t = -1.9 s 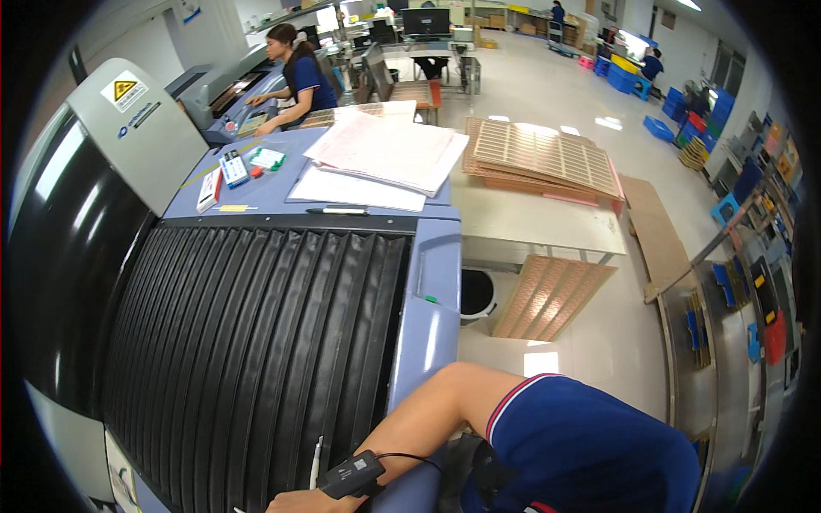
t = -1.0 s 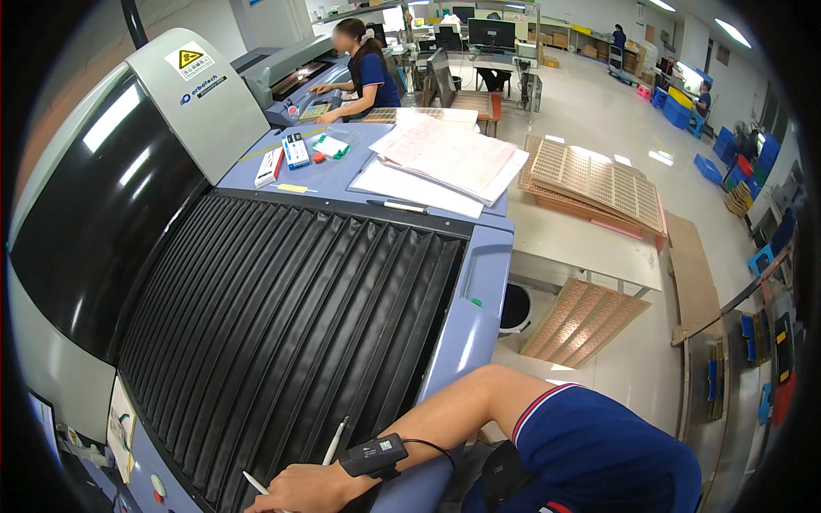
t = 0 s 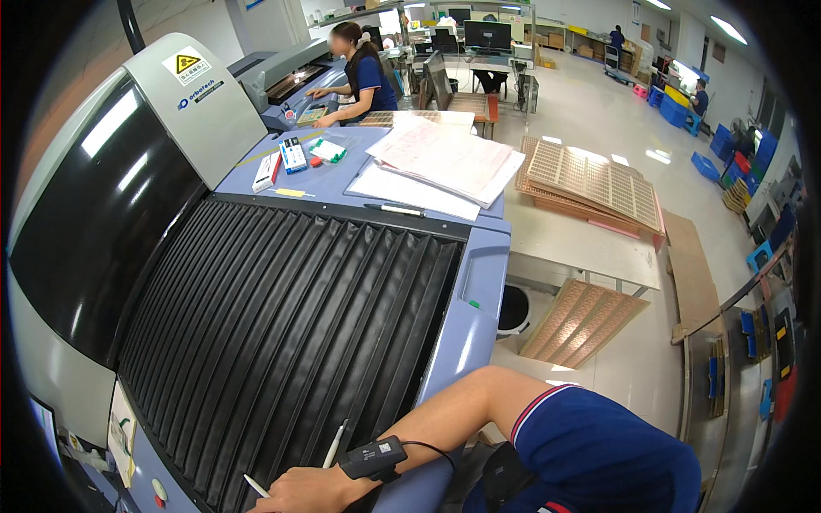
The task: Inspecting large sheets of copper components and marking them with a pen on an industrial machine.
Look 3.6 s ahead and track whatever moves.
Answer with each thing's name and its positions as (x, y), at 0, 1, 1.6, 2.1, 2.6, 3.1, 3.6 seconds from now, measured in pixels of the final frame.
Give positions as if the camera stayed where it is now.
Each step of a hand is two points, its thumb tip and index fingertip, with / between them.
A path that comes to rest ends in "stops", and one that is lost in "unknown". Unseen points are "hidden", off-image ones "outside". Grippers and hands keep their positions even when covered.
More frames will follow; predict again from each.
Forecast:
white pen with blue cap: (260, 490) (254, 482) (253, 455) (247, 425) (243, 460) (454, 328) (461, 341)
large copper circuit sheet: hidden hidden (187, 320) (246, 354) (243, 372) (310, 492) (317, 487)
left hand: (281, 509)/(271, 505) (274, 508)/(267, 505) outside (240, 511)/(224, 509) outside outside outside
right hand: outside outside (247, 446)/(234, 437) (254, 415)/(238, 402) (241, 452)/(238, 434) (413, 360)/(411, 373) (430, 386)/(431, 387)

